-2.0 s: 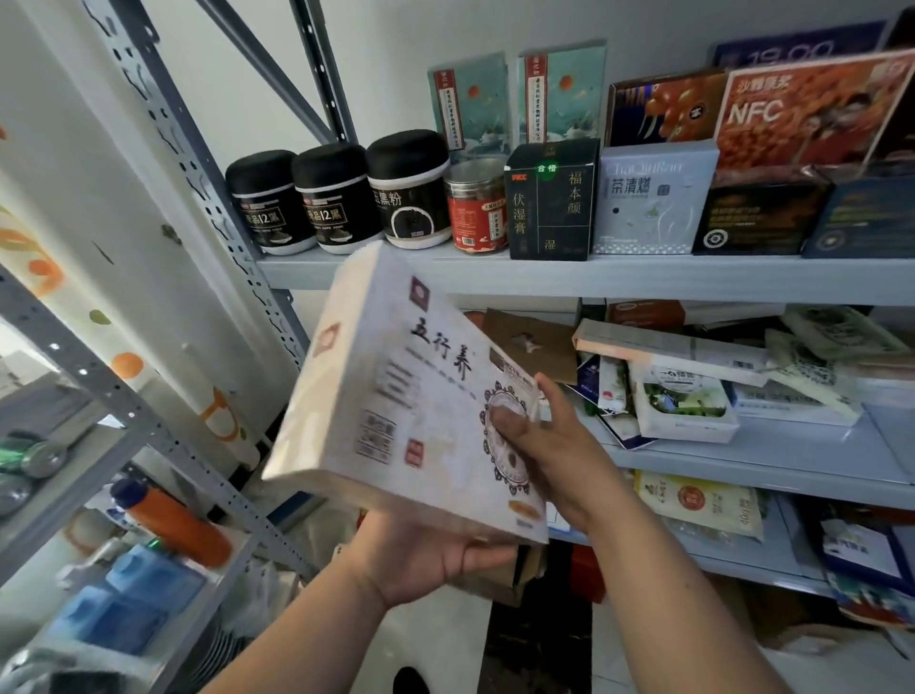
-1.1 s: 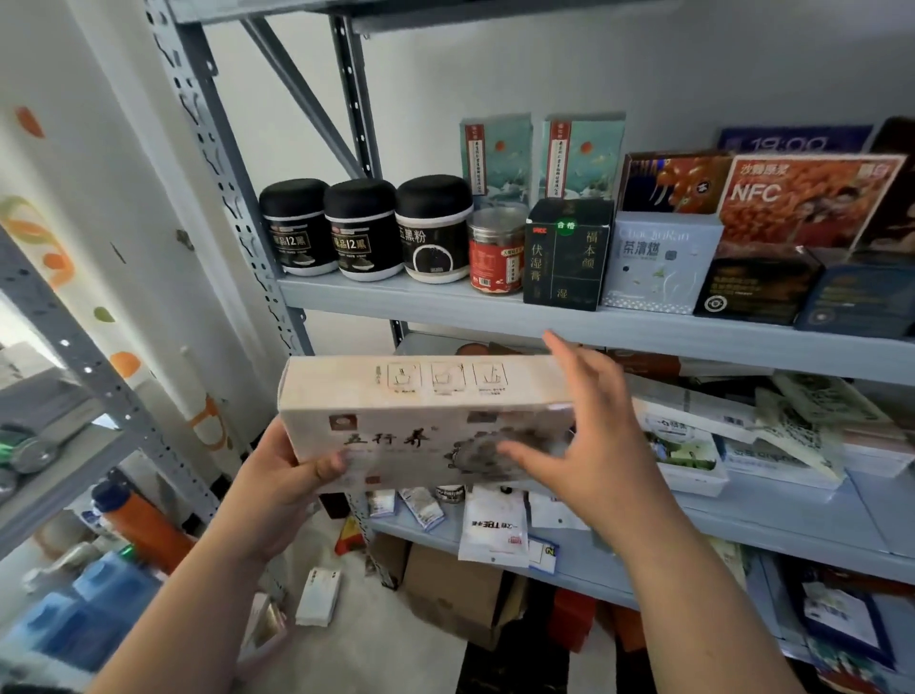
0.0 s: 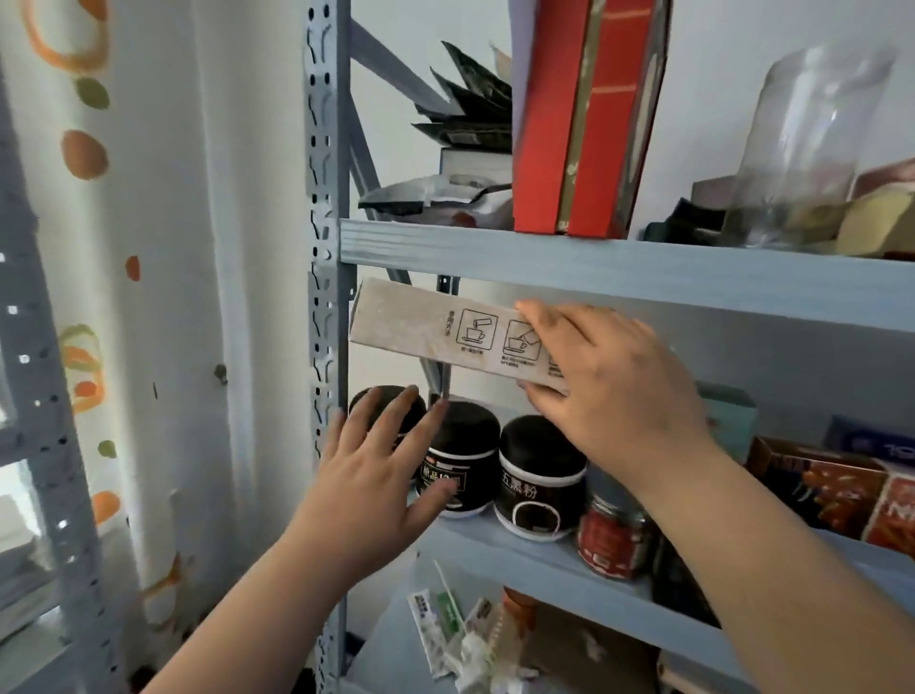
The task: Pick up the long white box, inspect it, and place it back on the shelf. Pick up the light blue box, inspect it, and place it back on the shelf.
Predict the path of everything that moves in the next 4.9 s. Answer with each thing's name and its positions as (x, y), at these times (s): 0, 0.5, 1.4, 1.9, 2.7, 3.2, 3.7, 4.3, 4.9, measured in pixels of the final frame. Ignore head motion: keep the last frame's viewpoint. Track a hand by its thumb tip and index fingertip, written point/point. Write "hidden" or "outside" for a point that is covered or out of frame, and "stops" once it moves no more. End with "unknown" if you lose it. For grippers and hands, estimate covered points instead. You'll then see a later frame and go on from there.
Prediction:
long white box: (479, 341) (444, 340) (465, 381) stops
light blue box with red label: (618, 423) (618, 423) (618, 423) (600, 411) (707, 432) (598, 538) (443, 605) (399, 607) (351, 644)
left hand: (452, 476)/(439, 400) (449, 436)/(446, 392) (487, 385)/(489, 349) (609, 402)/(605, 338) (652, 456)/(685, 369) (553, 509)/(501, 413) (387, 643)/(392, 544) (322, 658)/(346, 615) outside/(335, 611)
right hand: (531, 385)/(534, 306) (464, 349)/(461, 294) (519, 381)/(522, 324) (658, 428)/(657, 369) (704, 497)/(743, 383) (647, 615)/(638, 526) (487, 653)/(481, 638) outside/(437, 639) outside/(375, 643)

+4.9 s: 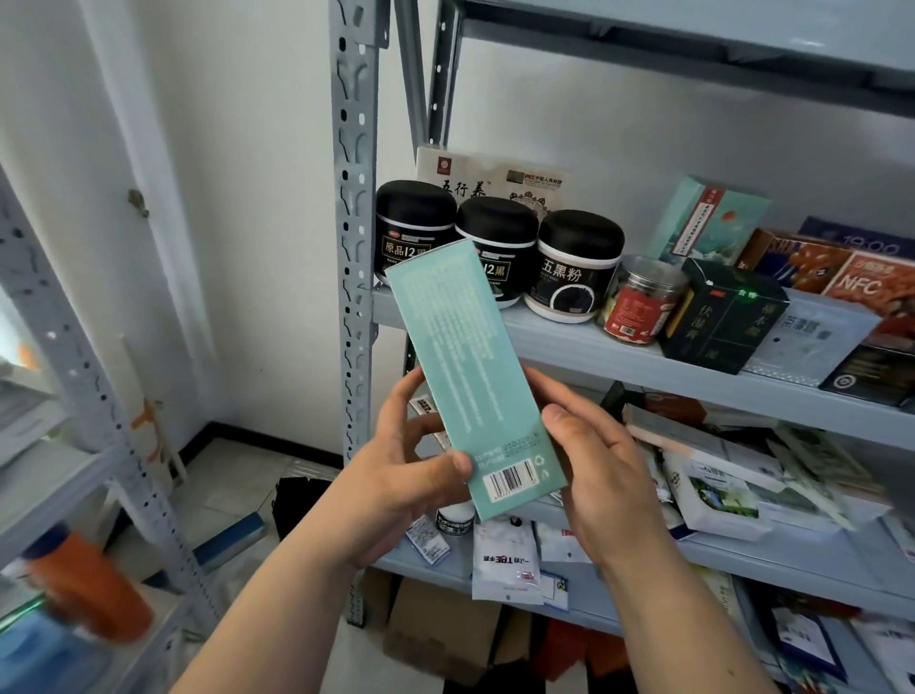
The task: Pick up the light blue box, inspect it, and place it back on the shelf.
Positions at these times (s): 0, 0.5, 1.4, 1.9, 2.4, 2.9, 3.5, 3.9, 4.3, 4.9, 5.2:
light blue box with red label: (475, 379) (461, 384) (427, 369) (428, 412) (464, 429) (479, 446) (565, 441) (650, 466) (767, 391) (840, 210) (738, 170)
left hand: (485, 475)/(442, 364) (434, 405)/(478, 397) (379, 413)/(415, 412) (390, 432)/(413, 422) (449, 460)/(445, 445) (477, 477)/(503, 468) (532, 478)/(542, 472) (646, 517)/(624, 475) (752, 468)/(723, 379) (777, 282)/(762, 172) (683, 270)/(649, 200)
right hand: (544, 404)/(518, 365) (527, 398)/(503, 399) (485, 436)/(495, 373) (481, 478)/(486, 454) (498, 475)/(489, 433) (526, 459)/(512, 432) (631, 490)/(637, 426) (768, 510)/(757, 428) (879, 429)/outside (913, 248)/outside (785, 192)/(842, 93)

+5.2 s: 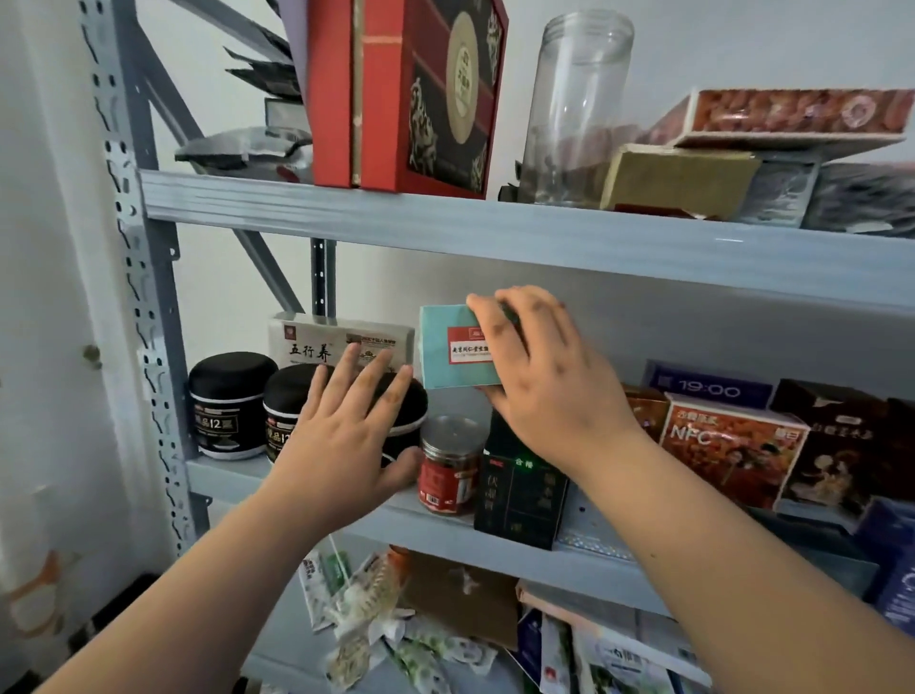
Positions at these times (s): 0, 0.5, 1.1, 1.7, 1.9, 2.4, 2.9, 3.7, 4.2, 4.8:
light blue box with red label: (469, 348) (448, 357) (439, 351) stops
light blue box with red label: (526, 382) (526, 382) (526, 382) (535, 379) (538, 369) (565, 388) (660, 571) outside outside outside
left hand: (418, 449)/(402, 375) (407, 382)/(403, 335) (457, 323)/(469, 305) (531, 380)/(530, 338) (527, 383)/(536, 333) (524, 412)/(541, 374) (645, 612)/(578, 490) outside outside outside
right hand: (492, 373)/(492, 294) (448, 360)/(449, 296) (457, 370)/(474, 308) (549, 379)/(580, 313) (556, 386)/(592, 317) (591, 439)/(629, 336) (680, 680)/(688, 544) outside outside outside

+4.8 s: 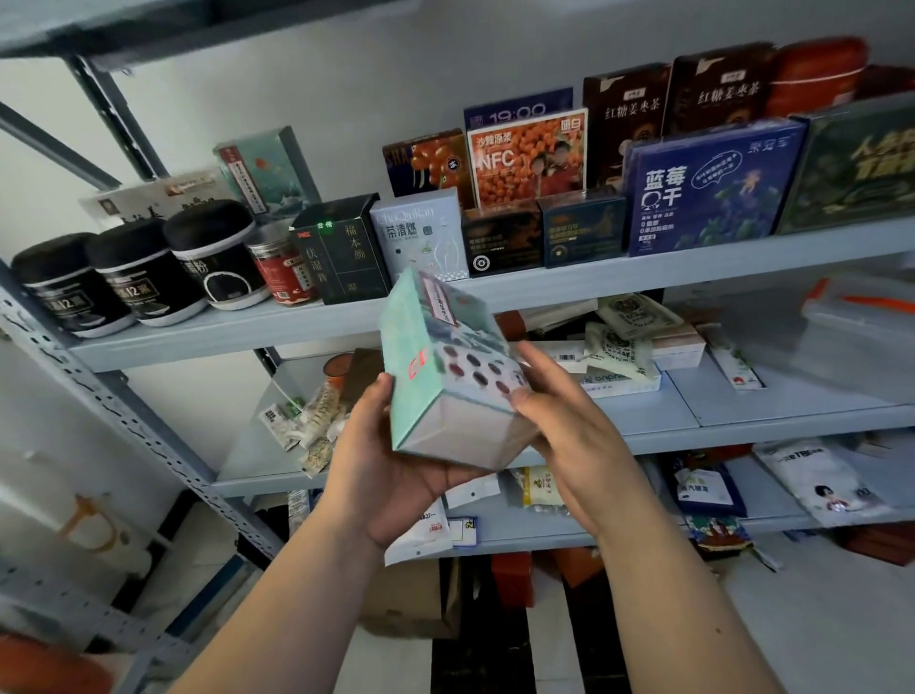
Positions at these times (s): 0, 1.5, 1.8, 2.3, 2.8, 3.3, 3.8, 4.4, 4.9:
light blue box with red label: (455, 369) (431, 390) (424, 406) (471, 422) (472, 405) (374, 326) (335, 166) (275, 100) (309, 133)
left hand: (395, 374)/(460, 365) (435, 411)/(482, 425) (442, 443)/(492, 448) (491, 467)/(529, 456) (434, 450)/(438, 421) (362, 398)/(332, 341) (311, 256)/(241, 143) (257, 210)/(220, 160) (281, 204)/(267, 180)
right hand: (507, 396)/(503, 347) (488, 413)/(476, 362) (466, 449)/(485, 348) (509, 395)/(470, 402) (470, 415)/(525, 329) (392, 336)/(404, 205) (362, 215)/(340, 65) (308, 141)/(270, 31) (309, 139)/(286, 70)

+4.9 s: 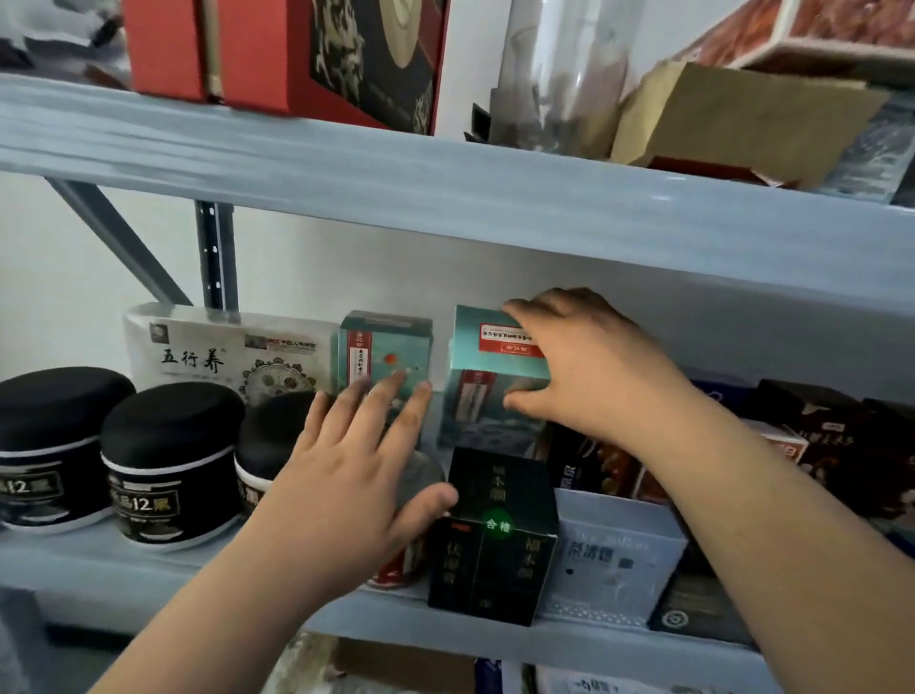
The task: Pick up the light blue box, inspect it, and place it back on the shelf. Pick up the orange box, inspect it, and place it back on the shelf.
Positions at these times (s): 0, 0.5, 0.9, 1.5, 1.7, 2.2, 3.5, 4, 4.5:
light blue box with red label: (500, 379) (478, 388) (476, 371) stops
orange and blue box: (589, 461) (589, 461) (589, 461) (606, 442) (628, 414) (766, 467) outside outside outside
left hand: (449, 479)/(412, 406) (476, 460)/(454, 375) (564, 418)/(544, 344) (594, 425)/(598, 373) (602, 411)/(608, 360) (728, 502)/(792, 427) outside outside outside
right hand: (503, 392)/(500, 302) (474, 386)/(472, 312) (549, 397)/(550, 319) (706, 465)/(703, 363) (730, 461)/(734, 354) (737, 516)/(780, 404) outside outside outside

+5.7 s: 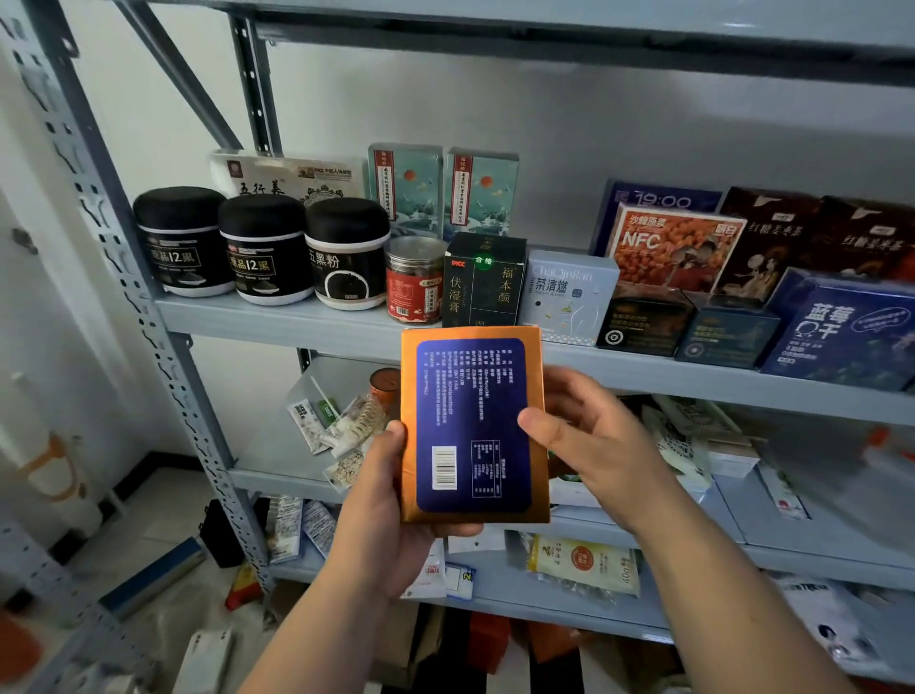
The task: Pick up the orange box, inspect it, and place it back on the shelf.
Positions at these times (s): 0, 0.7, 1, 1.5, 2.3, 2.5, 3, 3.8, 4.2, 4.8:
orange and blue box: (473, 424) (486, 423) (471, 428) (473, 488) (519, 449) (542, 439) (671, 410) (785, 178) (616, 175) (560, 231)
left hand: (403, 428)/(453, 426) (472, 468)/(469, 420) (465, 481)/(449, 400) (466, 458)/(504, 454) (460, 463)/(493, 474) (493, 457)/(529, 470) (638, 442)/(620, 401) (680, 240)/(674, 131) (605, 233)/(562, 152) (565, 177)/(547, 112)
right hand: (525, 413)/(523, 369) (530, 407)/(508, 380) (524, 463)/(515, 422) (498, 509)/(506, 397) (579, 448)/(565, 439) (599, 430)/(593, 415) (686, 415)/(736, 324) (809, 206)/(843, 116) (642, 191)/(645, 129) (556, 231)/(551, 189)

